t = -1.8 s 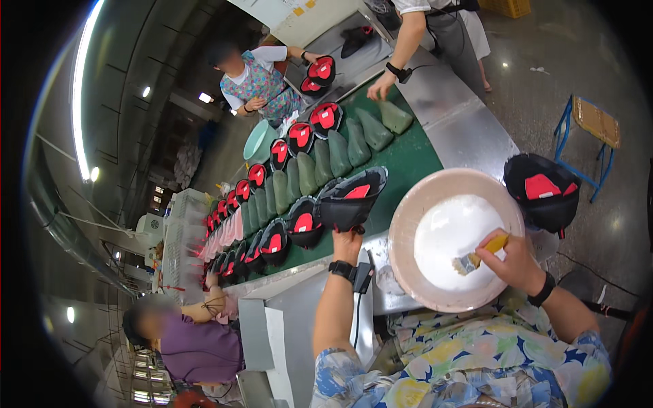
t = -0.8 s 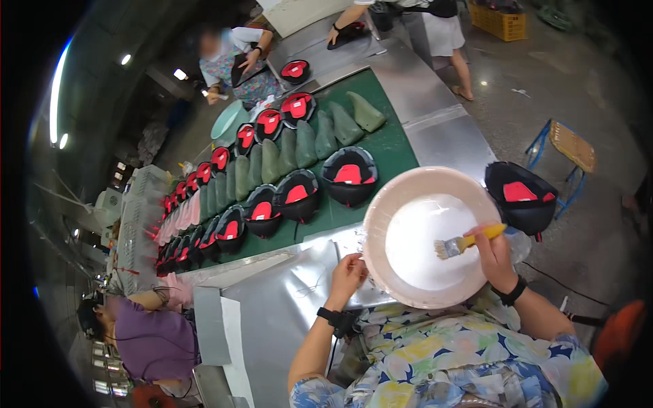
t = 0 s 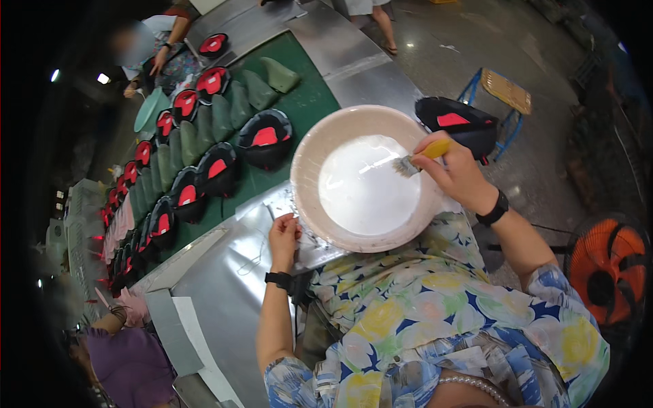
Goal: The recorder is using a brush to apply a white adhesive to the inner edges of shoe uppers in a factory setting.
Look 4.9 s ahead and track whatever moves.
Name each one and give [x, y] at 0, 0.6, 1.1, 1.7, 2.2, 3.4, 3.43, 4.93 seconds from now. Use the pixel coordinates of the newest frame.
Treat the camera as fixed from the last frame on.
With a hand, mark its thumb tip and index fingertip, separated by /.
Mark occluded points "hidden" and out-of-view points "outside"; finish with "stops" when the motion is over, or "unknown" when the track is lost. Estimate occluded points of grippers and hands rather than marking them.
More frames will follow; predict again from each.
yellow-handled brush: [420, 158] [449, 175] [465, 154] [413, 178] [406, 186] [402, 194] stops
left hand: [293, 219]/[294, 215] [298, 217]/[298, 213] [292, 215]/[293, 210] [270, 189]/[272, 187] [337, 214]/[334, 206] [333, 215]/[330, 208] [332, 215]/[329, 208] [305, 209]/[303, 209]
right hand: [423, 153]/[429, 146] [441, 184]/[449, 176] [476, 139]/[472, 136] [427, 153]/[412, 166] [413, 159]/[395, 164] [408, 209]/[419, 198] [407, 211]/[418, 201] [404, 208]/[407, 197]

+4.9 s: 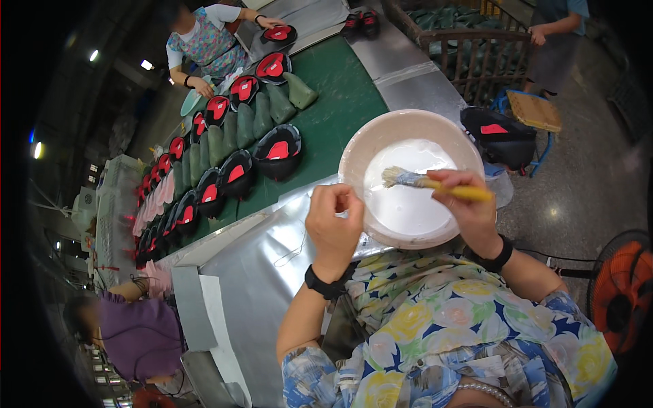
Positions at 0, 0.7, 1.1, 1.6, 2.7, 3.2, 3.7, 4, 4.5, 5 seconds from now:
yellow-handled brush: [434, 185] [456, 166] [461, 177] [460, 185] [407, 165] [442, 126] [449, 113] [443, 124] [455, 125] [428, 162]
black shoe upper with red tongue: hidden hidden [315, 130] [315, 130] [295, 147] [342, 165] [373, 137] [364, 135] [376, 145] [411, 194]
left hand: [351, 195]/[350, 195] [339, 191]/[338, 194] [335, 194]/[335, 188] [318, 188]/[309, 176] [266, 151]/[271, 145] [311, 155]/[317, 144] [354, 155]/[343, 127] [353, 166]/[344, 146] [345, 154]/[340, 137] [398, 185]/[407, 183]
right hand: [437, 195]/[439, 186] [472, 155]/[459, 161] [470, 156]/[456, 163] [469, 167]/[463, 169] [403, 175]/[408, 169] [440, 135]/[441, 127] [445, 112]/[454, 113] [441, 117]/[445, 126] [459, 118]/[454, 120] [430, 169]/[433, 163]

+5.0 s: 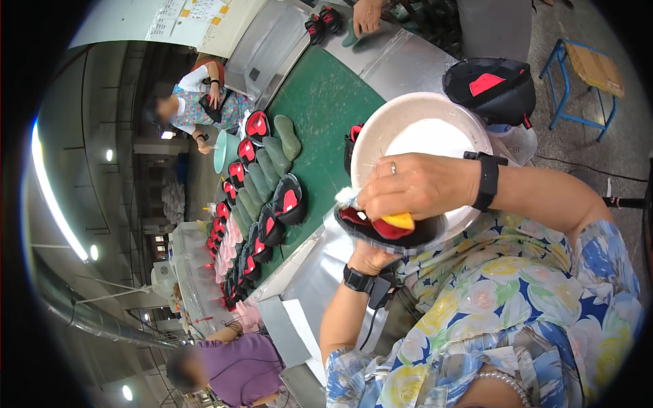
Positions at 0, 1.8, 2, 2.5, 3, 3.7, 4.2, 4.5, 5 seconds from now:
yellow-handled brush: [375, 211] [412, 159] [438, 163] [442, 163] [451, 175] [419, 157] [407, 117] [412, 145] [411, 147]
black shoe upper with red tongue: [391, 226] [296, 204] [303, 186] [315, 167] stops
black shoe upper with red tongue: [353, 148] [353, 148] [353, 148] [353, 148] [349, 158] [332, 200] [356, 171] [355, 164] [381, 202]
left hand: [386, 213]/[401, 200] [311, 221]/[305, 214] [309, 196]/[309, 190] [314, 194]/[310, 196] [342, 146]/[337, 149] [317, 205]/[313, 192] [351, 188]/[330, 170] [349, 178]/[322, 168] [350, 192]/[371, 176]
right hand: [383, 215]/[380, 212] [410, 171]/[413, 158] [437, 169]/[440, 157] [440, 173]/[443, 161] [447, 183]/[450, 171] [428, 172]/[420, 162] [396, 124]/[410, 113] [403, 143]/[414, 143] [411, 162]/[412, 146]

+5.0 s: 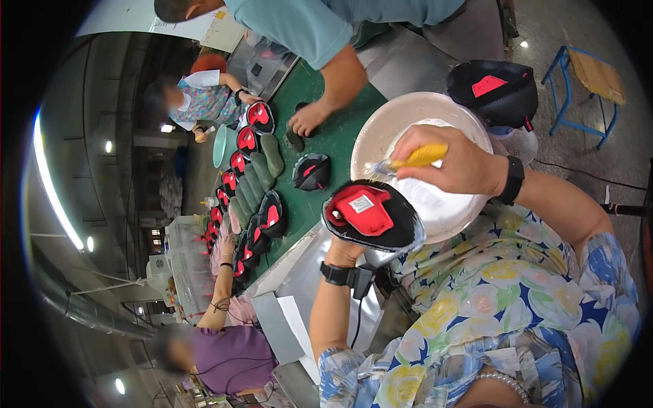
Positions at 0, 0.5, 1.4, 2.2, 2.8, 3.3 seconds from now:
yellow-handled brush: [404, 162] [393, 173] [401, 154] [461, 191] [465, 188] [467, 186]
black shoe upper with red tongue: [311, 171] [311, 171] [311, 171] [311, 171] [287, 180] [276, 191]
black shoe upper with red tongue: [371, 215] [383, 218] [362, 204] [333, 151] stops
left hand: [341, 201]/[364, 185] [367, 204]/[385, 192] [335, 203]/[331, 184] [338, 164]/[329, 156] [319, 192]/[313, 192] [332, 154]/[330, 166]
right hand: [403, 178]/[405, 161] [390, 186]/[394, 169] [400, 167]/[402, 150] [461, 197]/[462, 185] [465, 192]/[467, 182] [467, 191]/[468, 181]

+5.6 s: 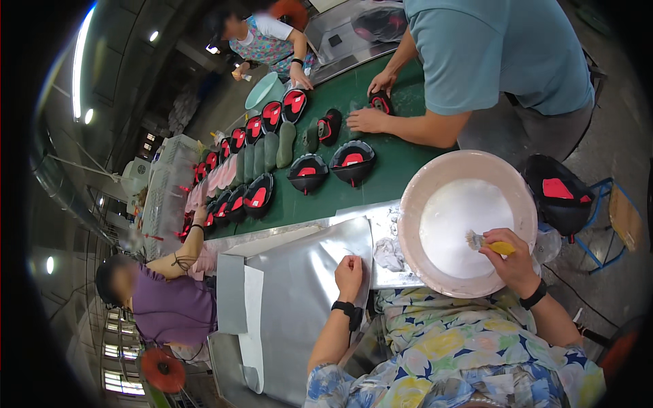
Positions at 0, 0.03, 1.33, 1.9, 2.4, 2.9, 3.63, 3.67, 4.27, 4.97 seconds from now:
yellow-handled brush: [490, 245] [490, 245] [505, 217] [503, 223] [503, 239] [499, 241] [499, 252] stops
black shoe upper with red tongue: hidden hidden hidden hidden hidden [417, 120] [417, 133] [416, 135] [337, 246] [356, 282]
black shoe upper with red tongue: hidden hidden hidden hidden [376, 111] [376, 111] [376, 111] [376, 111] [376, 111] [330, 223]
left hand: [357, 258]/[357, 261] [357, 258]/[358, 261] [352, 258]/[354, 262] [355, 255]/[356, 260] [358, 256]/[358, 257] [381, 248]/[377, 239] [417, 149]/[428, 136] [415, 152]/[426, 138] [349, 211]/[359, 197] [322, 200]/[324, 200]
right hand: [484, 252]/[490, 242] [484, 252]/[491, 242] [518, 207]/[509, 206] [520, 207]/[510, 212] [514, 224]/[508, 224] [498, 238]/[498, 236] [494, 253]/[497, 247] [494, 253]/[497, 247] [498, 254]/[502, 248] [500, 255]/[504, 249]

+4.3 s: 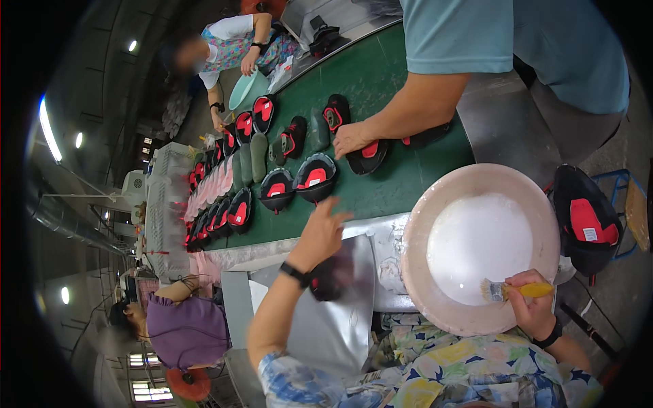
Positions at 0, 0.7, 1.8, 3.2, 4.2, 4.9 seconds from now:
yellow-handled brush: [515, 291] [517, 289] [515, 276] [508, 218] [474, 294] [485, 260]
black shoe upper with red tongue: [332, 275] [357, 306] [357, 306] [357, 306] hidden hidden
black shoe upper with red tongue: [367, 155] [315, 280] [341, 304] stops
black shoe upper with red tongue: [426, 132] [426, 132] [389, 233] [521, 333] [507, 364] [517, 378]
left hand: [342, 232]/[352, 215] [310, 222]/[313, 220] [379, 224]/[380, 204] [381, 221]/[379, 192] [429, 268]/[444, 255] [409, 263]/[418, 237]
right hand: [511, 291]/[516, 285] [513, 291]/[518, 285] [512, 276]/[514, 271] [501, 224]/[507, 214] [469, 301]/[475, 295] [477, 278]/[485, 259]

